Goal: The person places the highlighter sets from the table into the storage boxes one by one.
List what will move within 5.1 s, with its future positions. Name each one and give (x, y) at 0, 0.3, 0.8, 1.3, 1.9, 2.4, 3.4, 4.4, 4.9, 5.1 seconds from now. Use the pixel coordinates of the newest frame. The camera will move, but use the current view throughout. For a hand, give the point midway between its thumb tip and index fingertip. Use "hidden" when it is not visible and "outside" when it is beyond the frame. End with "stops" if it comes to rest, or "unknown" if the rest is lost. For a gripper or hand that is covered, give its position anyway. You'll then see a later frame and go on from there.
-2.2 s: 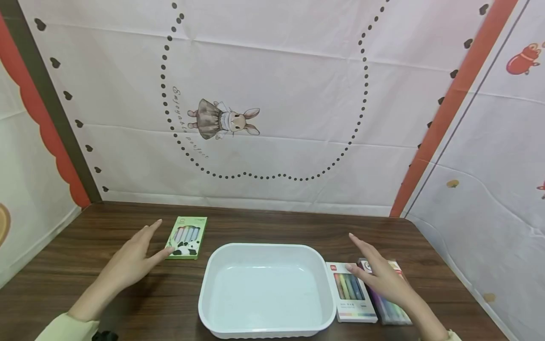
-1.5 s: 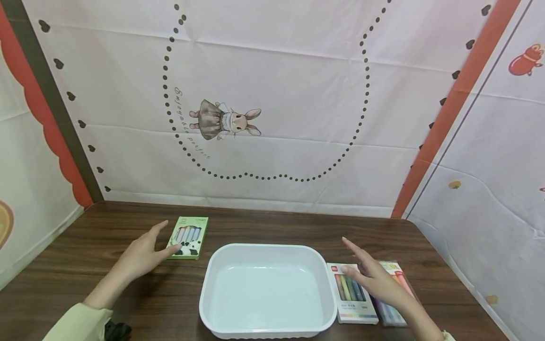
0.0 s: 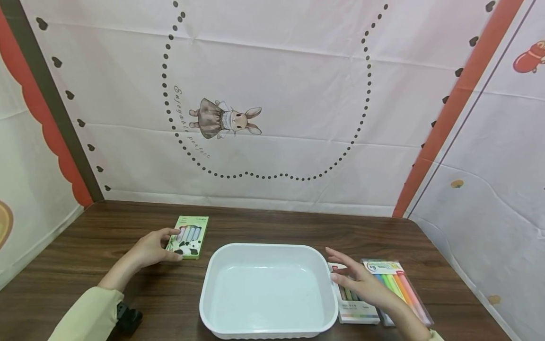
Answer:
left hand: (176, 246) (175, 247) (173, 249) (171, 252) (175, 252) (175, 252) (171, 253) (169, 240) (168, 236) (167, 235)

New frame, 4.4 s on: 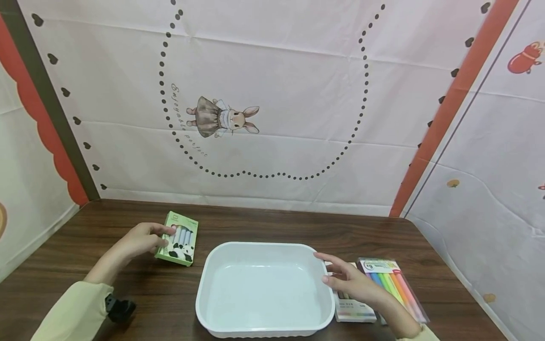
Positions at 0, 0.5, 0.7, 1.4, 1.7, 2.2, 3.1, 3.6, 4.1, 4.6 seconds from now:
green panda highlighter box: (177, 238) (177, 233) (176, 231) (175, 229) (176, 229) (180, 232) (189, 239) (196, 242) (203, 246) (210, 252)
left hand: (166, 239) (165, 235) (163, 234) (162, 232) (161, 231) (165, 235) (176, 243) (182, 248) (187, 252) (193, 258)

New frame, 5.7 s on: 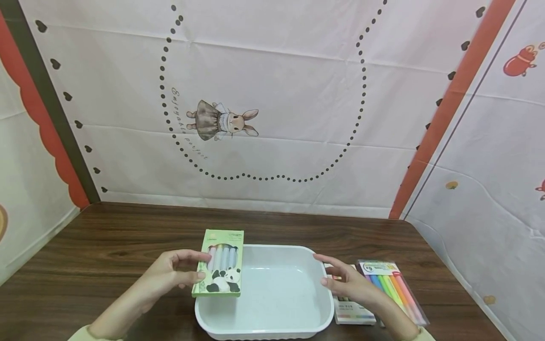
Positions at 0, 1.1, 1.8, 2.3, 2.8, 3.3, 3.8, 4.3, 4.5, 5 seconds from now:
green panda highlighter box: (219, 261) (228, 273) (231, 278) (233, 284) (232, 288) (232, 291) (233, 292) (235, 293) (240, 298) (240, 299)
left hand: (203, 267) (213, 278) (217, 283) (221, 288) (224, 292) (226, 295) (226, 300) (226, 301) (226, 299) (225, 291)

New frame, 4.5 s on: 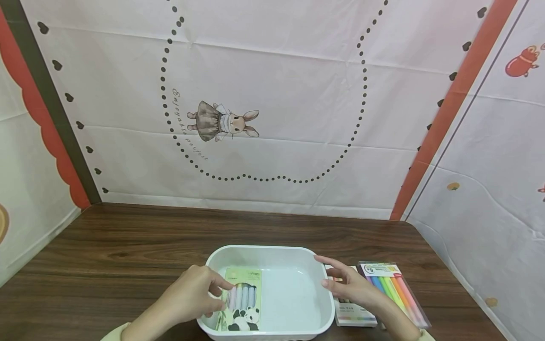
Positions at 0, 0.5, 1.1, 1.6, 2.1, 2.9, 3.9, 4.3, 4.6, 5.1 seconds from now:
left hand: (226, 301) (225, 292) (219, 281) (214, 278) (211, 275) (209, 277) (209, 282) stops
right hand: (316, 268) (316, 269) (318, 268) (325, 268) (333, 267) (346, 265) (366, 266) (375, 267) (381, 269) (388, 272)

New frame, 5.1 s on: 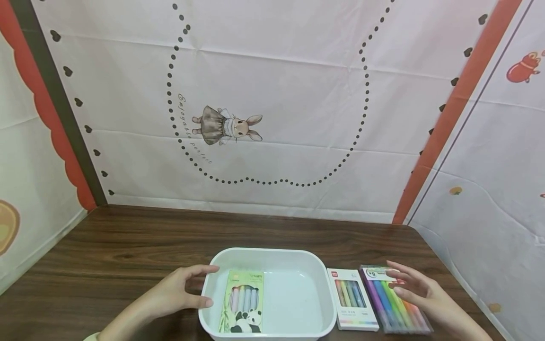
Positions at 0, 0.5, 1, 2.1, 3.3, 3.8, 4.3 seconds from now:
right hand: (390, 276) (394, 280) (395, 284) (400, 287) (394, 292) (390, 292) (386, 293)

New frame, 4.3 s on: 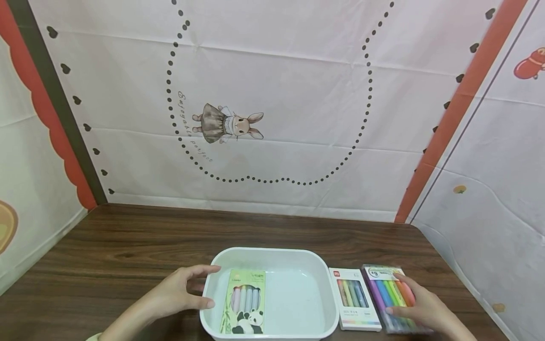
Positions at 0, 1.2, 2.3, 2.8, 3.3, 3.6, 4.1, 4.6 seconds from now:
right hand: (389, 292) (387, 290) (404, 287) (411, 292) unknown

